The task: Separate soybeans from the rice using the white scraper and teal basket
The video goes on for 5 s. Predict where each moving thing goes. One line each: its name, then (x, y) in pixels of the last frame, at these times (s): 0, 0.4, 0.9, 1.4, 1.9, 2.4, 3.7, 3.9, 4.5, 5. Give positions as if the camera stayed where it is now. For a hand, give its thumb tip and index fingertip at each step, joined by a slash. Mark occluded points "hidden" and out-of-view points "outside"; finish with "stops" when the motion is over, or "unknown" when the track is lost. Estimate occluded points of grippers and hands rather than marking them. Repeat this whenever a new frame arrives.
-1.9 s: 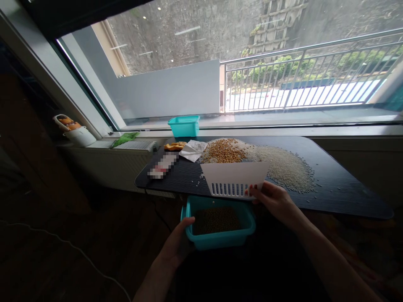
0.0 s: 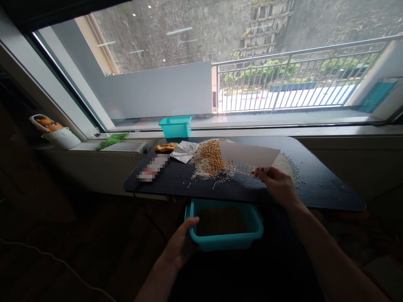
white slotted scraper: (248, 159) (235, 163) (239, 166) (242, 166) (237, 177) (235, 165) (235, 163) (231, 162) (236, 167) (230, 168)
teal basket with soybeans: (225, 226) (220, 225) (215, 223) (216, 224) (217, 223) stops
left hand: (199, 217)/(204, 214) (195, 217)/(200, 214) (190, 219)/(195, 217) stops
right hand: (255, 169)/(256, 170) (246, 173)/(246, 175) (249, 177)/(249, 178) (253, 177)/(252, 177) (251, 187)/(250, 186) (245, 177)/(244, 178) (243, 173)/(244, 176) (241, 171)/(242, 175) (246, 177)/(246, 181) (241, 177)/(241, 180)

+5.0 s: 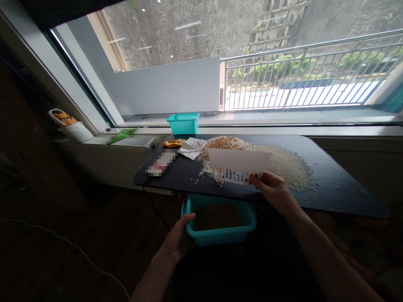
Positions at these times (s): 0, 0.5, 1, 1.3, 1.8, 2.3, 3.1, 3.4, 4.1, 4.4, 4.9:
white slotted scraper: (238, 166) (244, 171) (235, 179) (225, 164) (224, 167) (245, 163) (255, 160) (269, 169) (256, 186) (247, 181) (253, 159)
teal basket with soybeans: (220, 219) (219, 219) (218, 220) (219, 219) (217, 220) (220, 221) (230, 221) (233, 223) (223, 219) (222, 219) (225, 221)
left hand: (195, 213)/(200, 212) (195, 213)/(201, 212) (194, 213)/(199, 212) (194, 213)/(199, 213) (192, 215)/(198, 213) (196, 213)/(200, 211) (205, 211)/(210, 210) (206, 212)/(211, 212) (196, 210)/(203, 211) stops
right hand: (249, 176)/(249, 179) (256, 181)/(256, 183) (250, 189)/(248, 187) (235, 176)/(235, 178) (235, 178)/(234, 179) (255, 171)/(255, 175) (265, 170)/(265, 173) (277, 182)/(275, 183) (267, 197)/(265, 194) (257, 193)/(257, 191) (262, 170)/(261, 172)

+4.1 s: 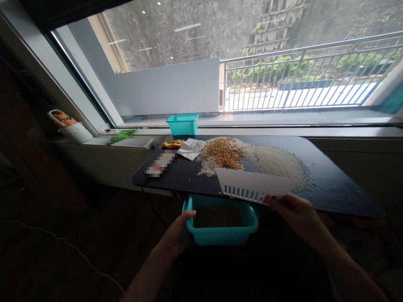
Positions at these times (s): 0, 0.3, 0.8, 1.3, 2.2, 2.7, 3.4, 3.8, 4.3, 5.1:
white slotted scraper: (254, 186) (245, 182) (251, 160) (243, 164) (249, 165) (246, 167) (240, 168) (241, 161) (237, 163) (230, 165)
teal basket with soybeans: (222, 220) (221, 219) (224, 221) (226, 222) (232, 225) (234, 225) (219, 219) stops
left hand: (195, 211)/(202, 211) (194, 210)/(201, 211) (198, 211)/(203, 210) (200, 212)/(206, 211) (206, 212)/(211, 213) (206, 212)/(212, 213) (194, 211)/(200, 210) (197, 211)/(203, 210) stops
right hand: (265, 198)/(263, 194) (256, 194)/(255, 191) (260, 170)/(260, 172) (255, 172)/(255, 176) (261, 175)/(261, 179) (259, 176)/(259, 180) (252, 178)/(252, 180) (252, 169)/(252, 173) (249, 170)/(250, 175) (244, 172)/(244, 176)

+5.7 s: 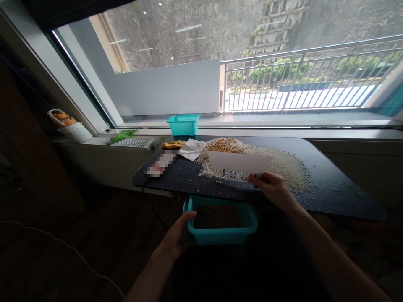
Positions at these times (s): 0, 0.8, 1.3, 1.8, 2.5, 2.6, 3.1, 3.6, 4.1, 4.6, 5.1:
white slotted scraper: (238, 167) (220, 169) (206, 171) (241, 172) (230, 183) (235, 178) (250, 165) (249, 165) (247, 165) (242, 162) (247, 167)
teal basket with soybeans: (222, 220) (209, 216) (204, 217) (228, 226) (224, 224) (224, 223) (227, 224) stops
left hand: (196, 212)/(201, 210) (185, 210)/(191, 211) (180, 212)/(187, 212) (199, 215)/(206, 215) (197, 214)/(203, 214) (196, 214)/(202, 214) (198, 214)/(204, 213) (199, 214)/(206, 214) stops
right hand: (249, 176)/(248, 179) (233, 176)/(232, 178) (221, 176)/(221, 178) (254, 180)/(253, 182) (244, 191)/(242, 189) (250, 187)/(247, 186) (260, 175)/(260, 176) (260, 175)/(259, 176) (258, 172)/(257, 176) (254, 170)/(254, 174) (259, 175)/(259, 178)

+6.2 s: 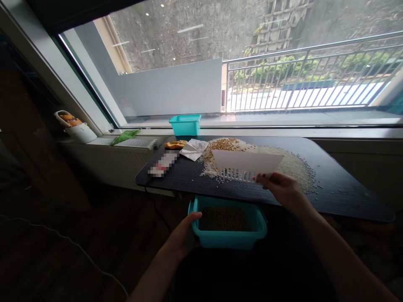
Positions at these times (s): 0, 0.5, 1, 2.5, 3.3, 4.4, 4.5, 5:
white slotted scraper: (246, 166) (244, 169) (263, 168) (266, 167) (265, 174) (259, 173) (263, 174) (260, 186)
teal basket with soybeans: (229, 222) (228, 223) (228, 223) (241, 230) (244, 230) (241, 230) (241, 230) (239, 228)
left hand: (201, 212)/(208, 212) (201, 212)/(207, 212) (201, 212)/(207, 212) (211, 216)/(218, 217) (213, 216)/(220, 217) (212, 216)/(218, 217) stops
right hand: (257, 176)/(257, 179) (257, 178)/(256, 181) (271, 182)/(270, 182) (276, 179)/(275, 178) (277, 186)/(275, 184) (272, 186)/(270, 186) (275, 186)/(272, 186) (277, 199)/(273, 198)

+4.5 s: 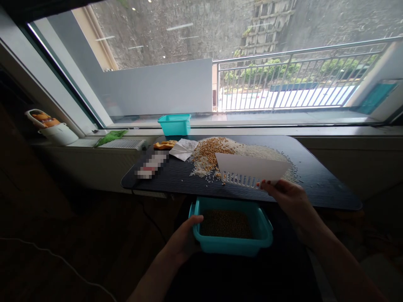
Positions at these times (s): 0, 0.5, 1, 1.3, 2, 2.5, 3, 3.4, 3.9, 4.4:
white slotted scraper: (251, 171) (248, 183) (257, 157) (251, 162) (252, 165) (260, 175) (253, 184) (251, 181) (251, 166) (246, 167)
right hand: (261, 183)/(259, 182) (263, 194)/(260, 194) (264, 167)/(264, 169) (261, 172)/(261, 175) (263, 176)/(261, 178) (271, 188)/(270, 188) (269, 194)/(266, 194) (264, 192)/(262, 191) (262, 178)/(261, 179) (257, 177)/(257, 181)

